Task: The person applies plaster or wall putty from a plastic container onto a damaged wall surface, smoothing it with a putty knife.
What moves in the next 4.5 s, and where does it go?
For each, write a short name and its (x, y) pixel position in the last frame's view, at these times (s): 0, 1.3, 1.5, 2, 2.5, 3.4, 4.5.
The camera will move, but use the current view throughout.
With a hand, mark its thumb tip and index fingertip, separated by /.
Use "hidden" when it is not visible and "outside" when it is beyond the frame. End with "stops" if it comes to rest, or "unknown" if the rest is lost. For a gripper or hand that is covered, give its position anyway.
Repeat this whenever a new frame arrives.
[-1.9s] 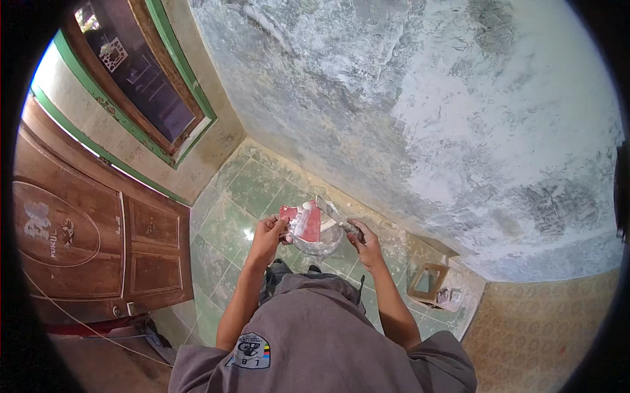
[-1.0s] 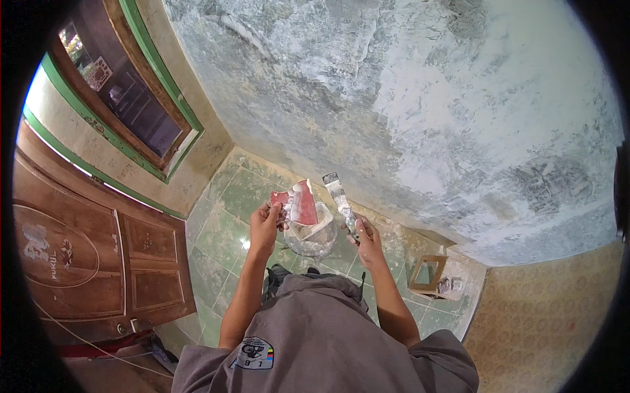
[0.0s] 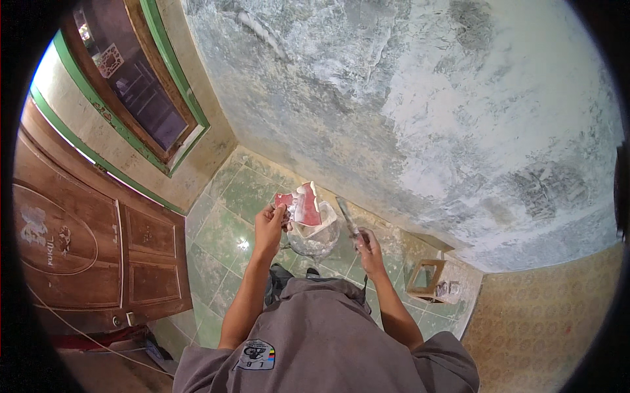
red plastic putty spreader: (299, 206) (258, 253) (248, 258) (253, 222) (243, 188) (310, 118) (340, 136)
narrow metal putty knife: (351, 226) (322, 227) (315, 226) (309, 226) (293, 216) hidden hidden
left hand: (283, 204)/(287, 207) (244, 258)/(246, 259) (242, 261)/(243, 261) (245, 232)/(245, 228) (236, 202)/(235, 201) (212, 134)/(212, 141) (260, 17)/(272, 9)
right hand: (356, 238)/(356, 231) (321, 232)/(330, 235) (322, 228)/(333, 232) (304, 233)/(300, 239) (242, 199)/(240, 199) (303, 124)/(306, 123) (333, 136)/(338, 135)

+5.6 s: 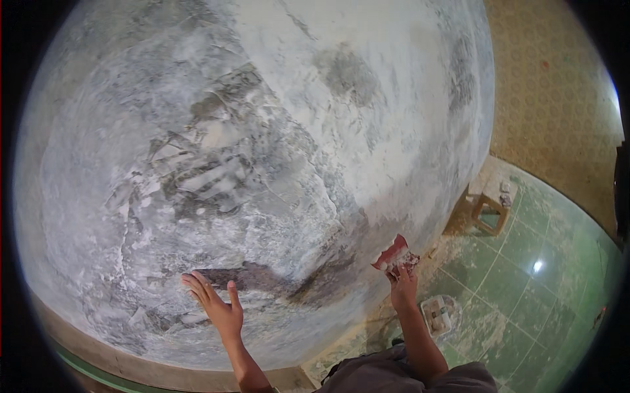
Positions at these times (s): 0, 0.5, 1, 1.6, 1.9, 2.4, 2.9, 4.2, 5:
red plastic putty spreader: (397, 259) (397, 263) (321, 129) (195, 32) (207, 32) (174, 61) (185, 53) (263, 57) (222, 15)
left hand: (229, 282)/(194, 271) (261, 291)/(225, 273) (232, 293)/(194, 273) (220, 287)/(181, 269) stops
right hand: (401, 264)/(399, 259) (403, 267)/(400, 264) (326, 148)/(326, 137) (220, 48)/(192, 30) (233, 53)/(195, 29) (196, 77)/(170, 58) (213, 71)/(185, 46) (263, 80)/(268, 83) (226, 19)/(231, 7)

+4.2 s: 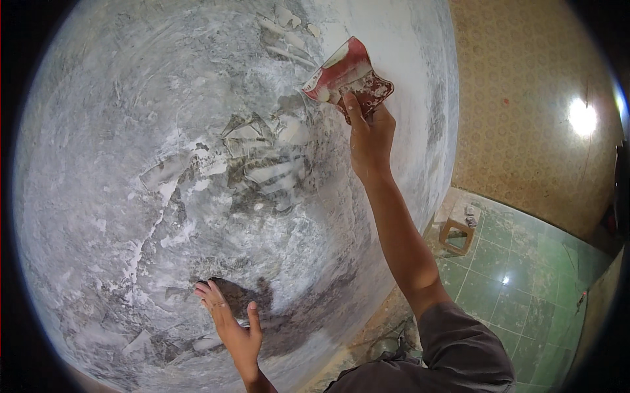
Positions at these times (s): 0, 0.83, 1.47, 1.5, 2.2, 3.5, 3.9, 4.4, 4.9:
red plastic putty spreader: (350, 79) (321, 32) (305, 88) (304, 87) (301, 120) (324, 150) (314, 138) (317, 103) (327, 173)
right hand: (349, 96)/(346, 100) (325, 36)/(328, 29) (319, 111)/(305, 86) (319, 110)/(303, 84) (313, 141)/(296, 119) (331, 170)/(320, 147) (322, 164)/(311, 140) (330, 130)/(320, 102) (333, 187)/(324, 170)

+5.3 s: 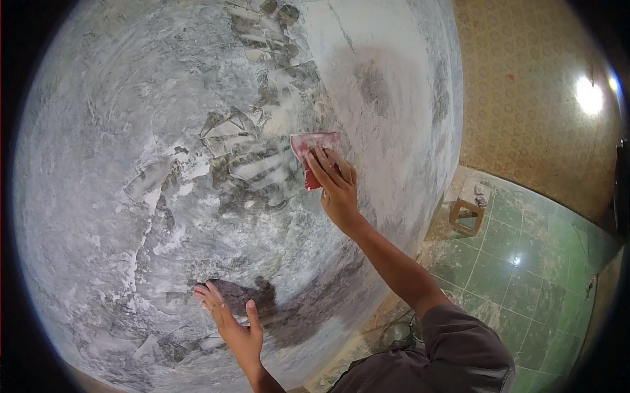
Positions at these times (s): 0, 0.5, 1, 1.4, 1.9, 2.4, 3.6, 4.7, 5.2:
red plastic putty spreader: (314, 155) (326, 144) (310, 175) (326, 184) (327, 197) (319, 179) outside (256, 17) (267, 4)
right hand: (325, 179)/(310, 158) (336, 176)/(325, 149) (323, 197)/(310, 180) (333, 201)/(323, 185) (332, 214)/(323, 197) (326, 206)/(317, 181) (302, 13)/outside (289, 44)/(255, 13) (295, 32)/(264, 1)

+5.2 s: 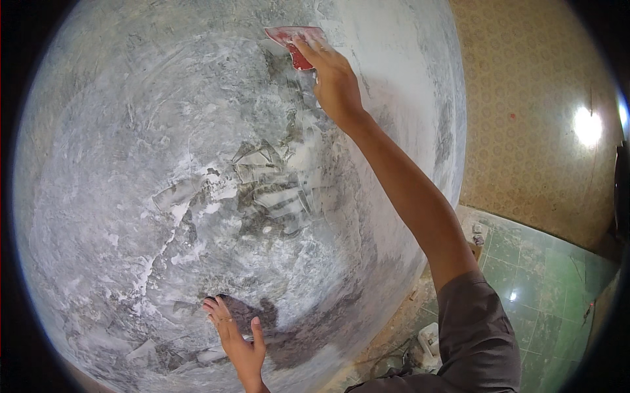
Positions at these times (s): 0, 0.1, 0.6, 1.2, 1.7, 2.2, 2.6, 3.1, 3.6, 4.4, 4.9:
red plastic putty spreader: (299, 44) (296, 56) (306, 95) (320, 85) (328, 105) (349, 91) (316, 124) (324, 135) (339, 123) (341, 121) (306, 48)
right hand: (321, 74)/(298, 42) (319, 85)/(295, 54) (332, 117)/(307, 89) (338, 120)/(322, 83) (349, 135)/(329, 102) (367, 124)/(356, 97) (341, 146)/(318, 126) (344, 154)/(326, 129) (351, 151)/(343, 121) (355, 146)/(340, 119) (326, 78)/(314, 43)

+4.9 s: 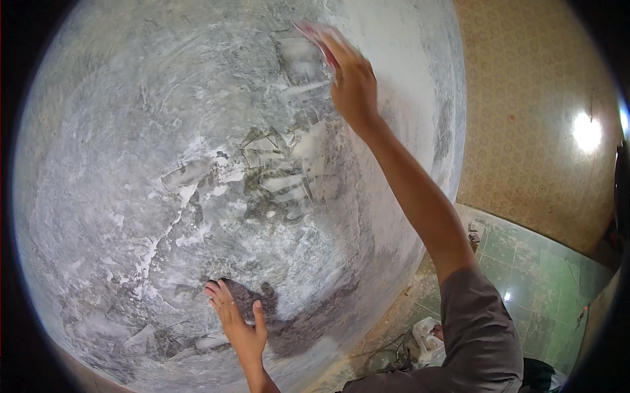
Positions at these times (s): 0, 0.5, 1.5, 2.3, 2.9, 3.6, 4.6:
red plastic putty spreader: (320, 41) (325, 112) (326, 93) (334, 114) (342, 114) (346, 139) (337, 132)
right hand: (338, 71)/(328, 37) (342, 118)/(324, 100) (344, 116)/(328, 88) (347, 131)/(340, 102) (351, 135)/(344, 106) (361, 154)/(352, 126) (349, 152)/(339, 126)

